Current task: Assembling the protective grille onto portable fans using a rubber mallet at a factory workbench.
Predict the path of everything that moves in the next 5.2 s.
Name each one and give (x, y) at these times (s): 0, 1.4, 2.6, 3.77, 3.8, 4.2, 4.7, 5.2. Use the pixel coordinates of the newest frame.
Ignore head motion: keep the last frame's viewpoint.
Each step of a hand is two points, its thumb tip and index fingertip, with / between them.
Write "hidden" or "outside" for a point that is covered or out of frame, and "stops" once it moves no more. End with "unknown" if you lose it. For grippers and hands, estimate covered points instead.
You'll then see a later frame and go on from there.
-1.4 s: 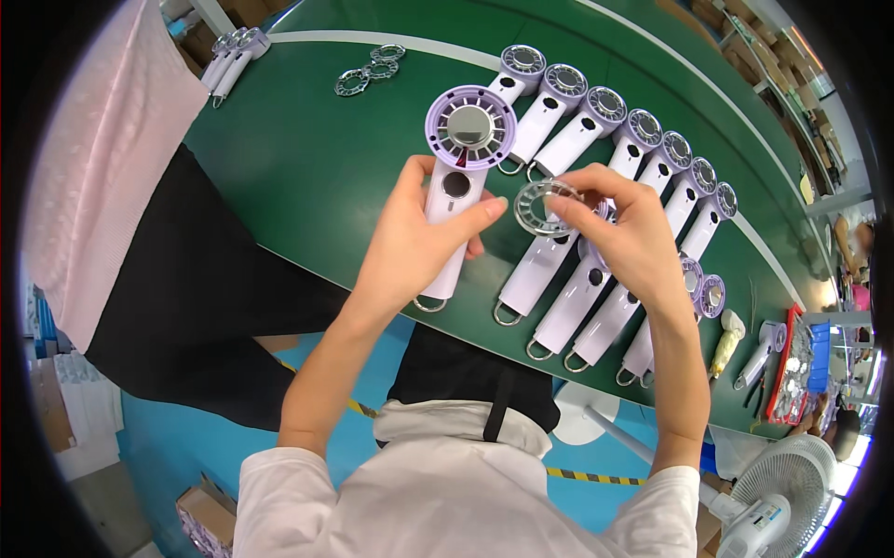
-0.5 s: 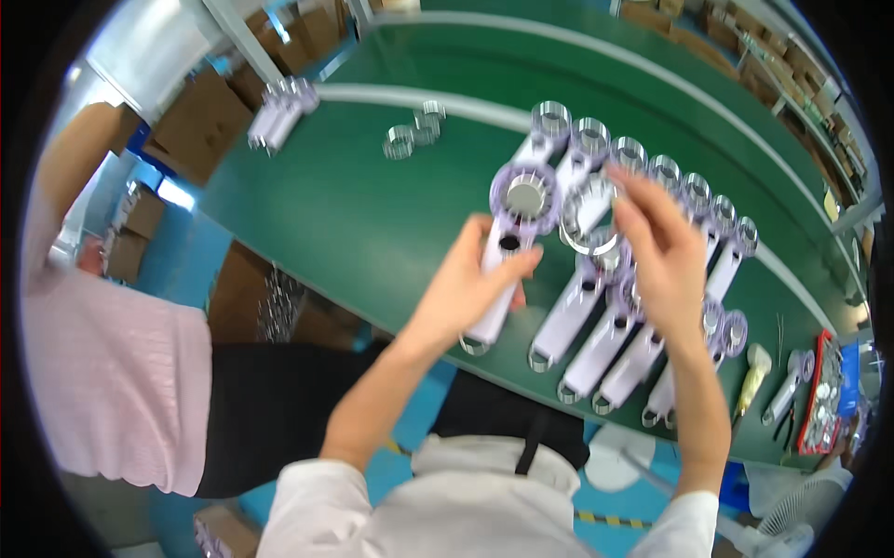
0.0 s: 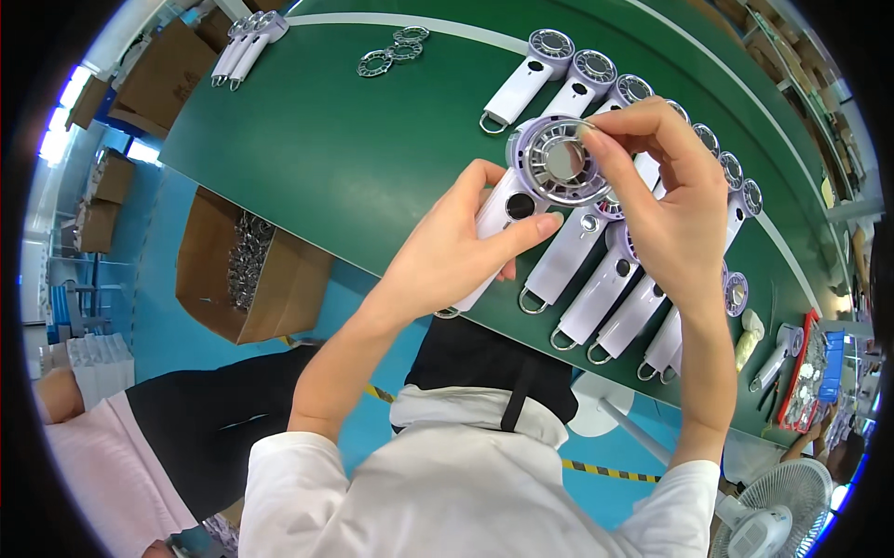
lilac handheld fan: (513, 212) (505, 211) (426, 191) stops
chrome ring grille: (566, 160) (562, 191) (464, 149) stops
tape-wrapped mallet: (746, 349) (746, 349) (782, 359) (530, 120) (528, 130) (537, 143) (538, 158) (559, 131)
left hand: (554, 221)/(518, 197) (533, 205)/(512, 213) (438, 149)/(440, 188) stops
right hand: (596, 141)/(601, 130) (559, 159)/(571, 141) (764, 387)/(755, 385) (587, 171)/(585, 143) (585, 175)/(582, 149) (591, 192)/(586, 161) (589, 207)/(585, 173) (591, 191)/(589, 160)

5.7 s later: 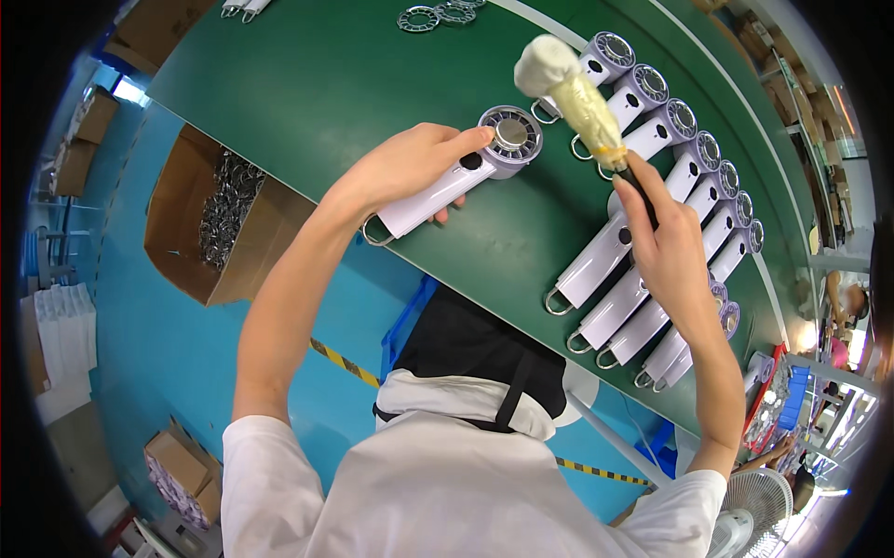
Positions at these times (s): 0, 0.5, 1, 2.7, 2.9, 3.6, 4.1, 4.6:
lilac handheld fan: (460, 172) (461, 169) (417, 106) outside stops
chrome ring grille: (511, 133) (512, 130) (471, 69) outside stops
tape-wrapped mallet: (596, 128) (625, 182) (711, 197) (761, 377) stops
chrome ring grille: (418, 20) (418, 20) (418, 20) (418, 20) (418, 20) (418, 20) (418, 20) (498, 23)
left hand: (495, 132)/(473, 168) (495, 130)/(473, 169) (448, 126)/(416, 95) unknown
right hand: (620, 194)/(620, 163) (648, 242)/(647, 211) (703, 273)/(706, 250) unknown

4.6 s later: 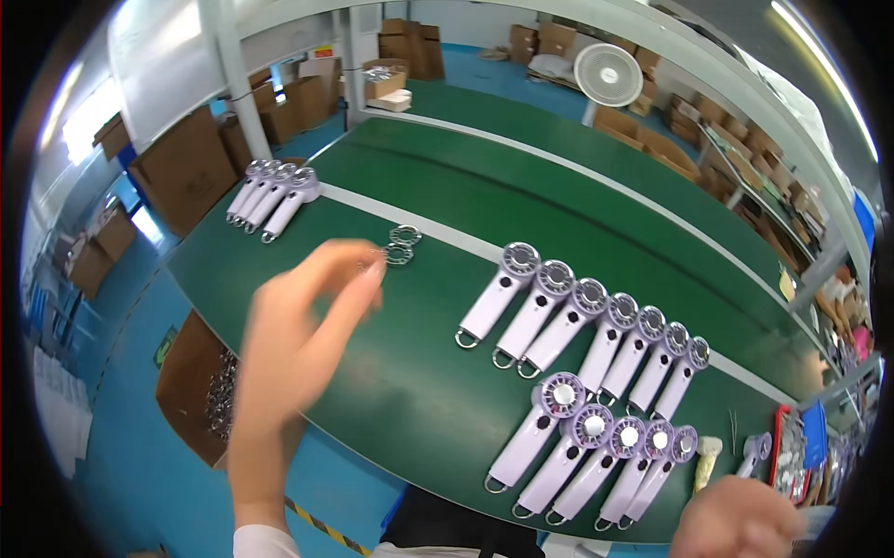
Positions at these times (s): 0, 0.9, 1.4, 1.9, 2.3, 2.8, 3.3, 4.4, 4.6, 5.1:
chrome ring grille: (374, 265) (514, 358) (503, 389) (478, 398) (488, 452) (603, 428) (568, 359) (599, 384) (535, 420) (528, 438)
lilac handheld fan: (497, 293) (497, 293) (426, 303) (396, 360) (437, 295) (455, 288) stops
lilac handheld fan: (535, 431) (535, 431) (535, 431) (535, 431) (535, 431) (503, 439) (468, 472) (449, 483) (462, 481) (467, 488)
left hand: (334, 312)/(326, 288) (453, 320)/(438, 276) (445, 299)/(412, 292) (416, 342)/(400, 340) (452, 259)/(432, 282) (509, 415)/(468, 416) (487, 461)/(459, 445) (474, 470)/(455, 456) (486, 474)/(471, 458) (502, 489)/(470, 464)
right hand: (705, 555)/(715, 547) (536, 354)/(532, 345) (526, 404)/(528, 381) (491, 414)/(495, 391) (507, 475)/(514, 446) (618, 437)/(628, 413) (523, 446)/(572, 371) (562, 432)/(586, 387) (522, 450)/(537, 408) (519, 451)/(522, 427)

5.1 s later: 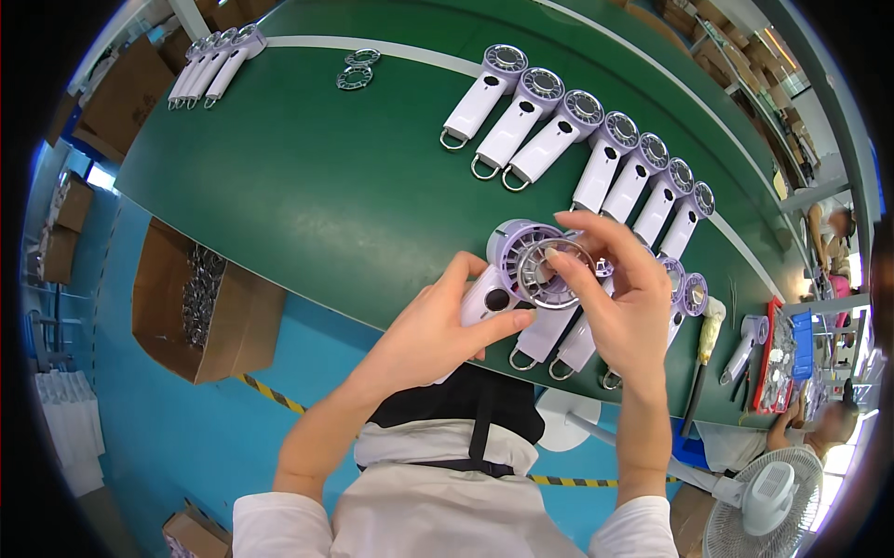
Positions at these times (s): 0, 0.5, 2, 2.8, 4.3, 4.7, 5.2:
chrome ring grille: (555, 272) (559, 262) (582, 201) (541, 212) (556, 251) (557, 260) (555, 259)
lilac handheld fan: (493, 303) (486, 304) (490, 281) (546, 293) (552, 267) (533, 283) (548, 288)
left hand: (531, 315)/(492, 288) (528, 315)/(487, 289) (510, 283)/(477, 272) (473, 259)/(467, 234) (529, 277)/(498, 265) (516, 266)/(496, 263) (525, 270)/(500, 268)
right hand: (558, 262)/(564, 229) (564, 254)/(570, 226) (597, 215)/(587, 201) (556, 208)/(559, 189) (575, 247)/(593, 241) (582, 256)/(600, 257) (580, 251)/(597, 250)

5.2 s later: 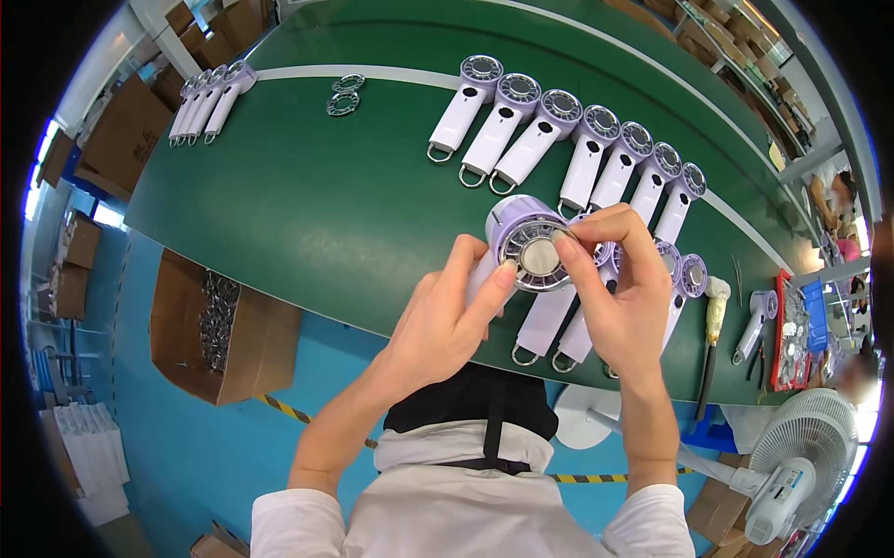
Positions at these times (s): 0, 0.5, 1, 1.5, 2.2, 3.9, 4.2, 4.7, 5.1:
tape-wrapped mallet: (714, 328) (714, 328) (714, 328) (706, 333) (596, 215) (553, 268) (566, 266) (527, 269) (567, 269)
chrome ring grille: (539, 255) (523, 247) (523, 253) (405, 228) (444, 235) (451, 235) (450, 237) (427, 241) (404, 230)
lilac handheld fan: (489, 275) (479, 271) (485, 283) (385, 264) (409, 269) (411, 269) (409, 272) (397, 273) (383, 268)
left hand: (511, 268)/(492, 270) (494, 262)/(479, 264) (491, 267)/(482, 270) (384, 225)/(391, 259) (424, 238)/(423, 259) (435, 236)/(424, 270) (429, 237)/(418, 272) (413, 236)/(414, 256) (388, 232)/(393, 254)
right hand: (560, 245)/(576, 241) (544, 242)/(567, 211) (525, 285)/(530, 200) (694, 360)/(709, 364) (619, 276)/(622, 238) (596, 314)/(594, 262) (584, 321)/(582, 267) (568, 334)/(572, 279) (593, 328)/(615, 283)

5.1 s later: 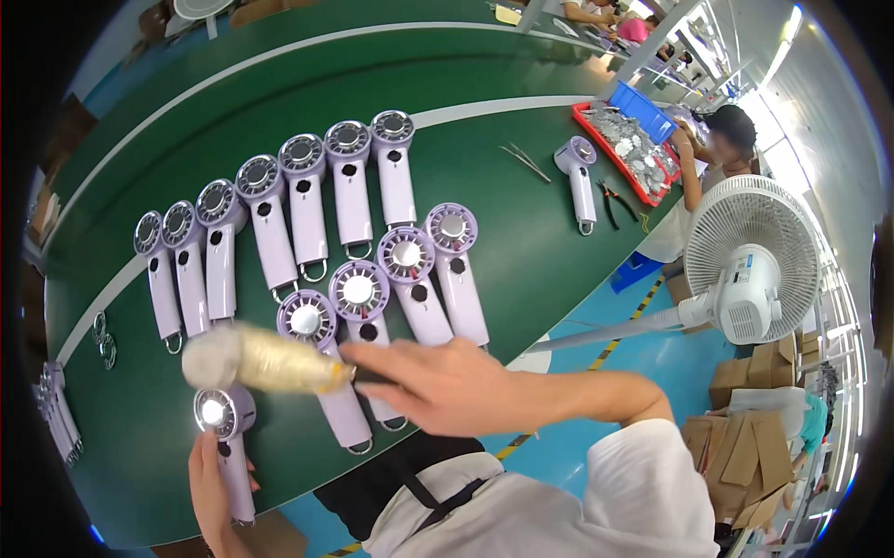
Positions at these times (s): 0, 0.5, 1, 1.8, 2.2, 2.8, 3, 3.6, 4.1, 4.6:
tape-wrapped mallet: (304, 370) (523, 204) (516, 203) (507, 217) (483, 210) (522, 201) (540, 210) (491, 212) (507, 206) (512, 205)
chrome ring grille: (214, 413) (175, 379) (129, 340) (96, 369) (92, 437) (60, 364) (58, 350) hidden hidden hidden
lilac handheld fan: (230, 453) (179, 409) (107, 405) (120, 395) (110, 466) (65, 399) (64, 380) (65, 413) (78, 403) (78, 403)
lilac handheld fan: (327, 370) (327, 370) (327, 370) (327, 370) (327, 370) (327, 370) (327, 370) (327, 370) (323, 365) (258, 365)
left hand: (205, 429)/(227, 435) (193, 380)/(196, 373) (171, 354)/(155, 348) (122, 382)/(116, 379) (109, 448)/(102, 447) (81, 386)/(68, 388) (77, 376)/(66, 381) (74, 387)/(60, 380) (335, 363)/(299, 357) (264, 354)/(257, 341)
right hand: (377, 389)/(354, 340) (544, 236)/(550, 228) (536, 227)/(545, 217) (519, 242)/(531, 233) (508, 237)/(517, 227) (528, 222)/(543, 215) (540, 229)/(553, 221) (513, 238)/(525, 231) (522, 229)/(532, 220) (515, 224)/(527, 211)

